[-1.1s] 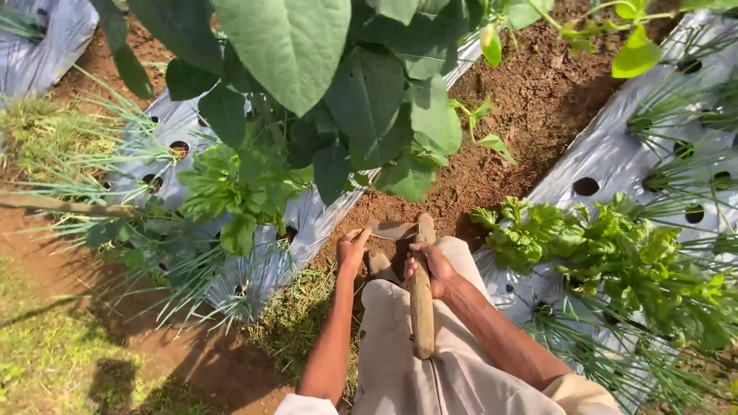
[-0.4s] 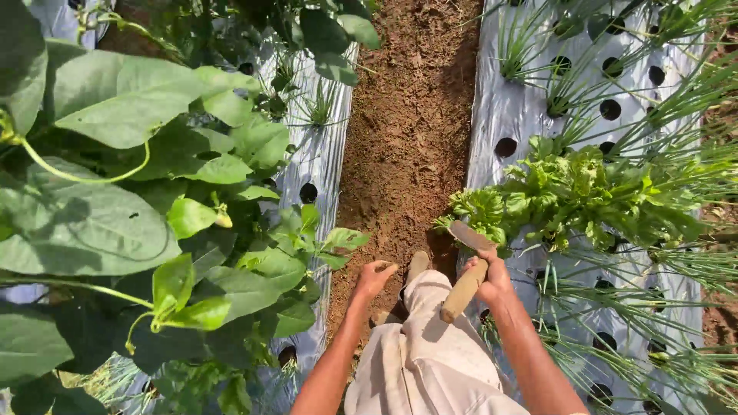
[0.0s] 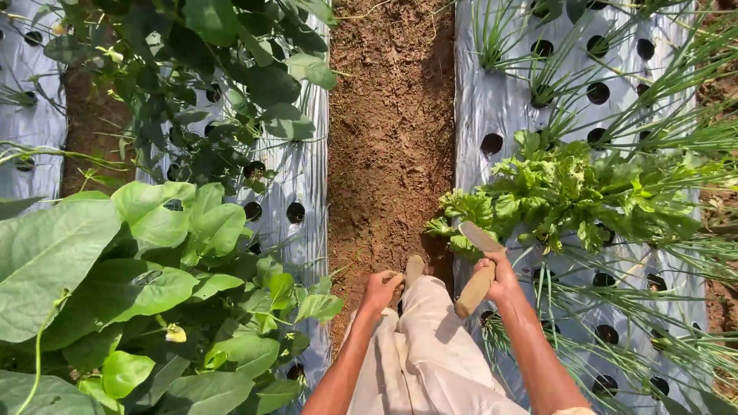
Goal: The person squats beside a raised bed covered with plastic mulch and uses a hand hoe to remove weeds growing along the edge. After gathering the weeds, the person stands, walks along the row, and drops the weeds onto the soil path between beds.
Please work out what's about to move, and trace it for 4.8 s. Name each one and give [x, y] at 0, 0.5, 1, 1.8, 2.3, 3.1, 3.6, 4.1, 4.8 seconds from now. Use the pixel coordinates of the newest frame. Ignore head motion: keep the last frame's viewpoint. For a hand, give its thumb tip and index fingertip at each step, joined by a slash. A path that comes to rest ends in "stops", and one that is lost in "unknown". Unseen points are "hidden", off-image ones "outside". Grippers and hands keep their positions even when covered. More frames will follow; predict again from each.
hand hoe with wooden handle: [483, 269] [483, 237] [476, 166] [503, 56] outside outside outside outside outside
left hand: [401, 278]/[402, 278] [405, 212]/[401, 211] [389, 113]/[394, 109] outside outside outside outside outside outside
right hand: [483, 256]/[487, 262] [484, 219]/[487, 226] [485, 149]/[482, 154] [509, 44]/[509, 49] outside outside outside outside outside

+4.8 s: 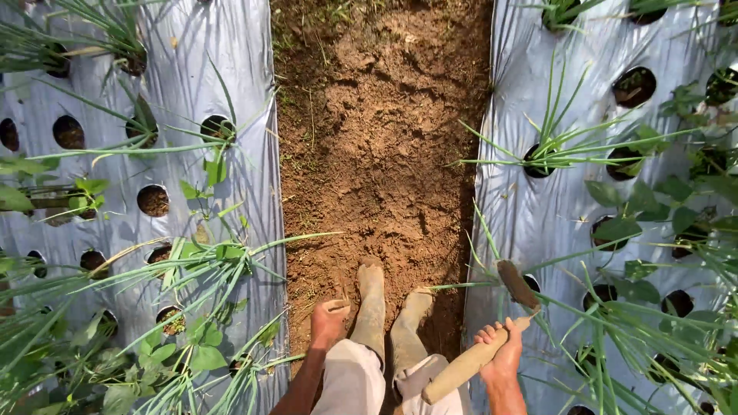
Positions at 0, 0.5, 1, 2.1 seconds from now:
hand hoe with wooden handle: [490, 344] [627, 408] [615, 350] outside
thin flat wooden stick: [339, 308] [267, 364] [318, 199] [285, 56]
left hand: [348, 309]/[347, 300] [277, 371]/[277, 355] [322, 223]/[324, 214] [291, 47]/[286, 37]
right hand: [506, 316]/[500, 326] [604, 394]/outside [592, 318]/[596, 339] outside

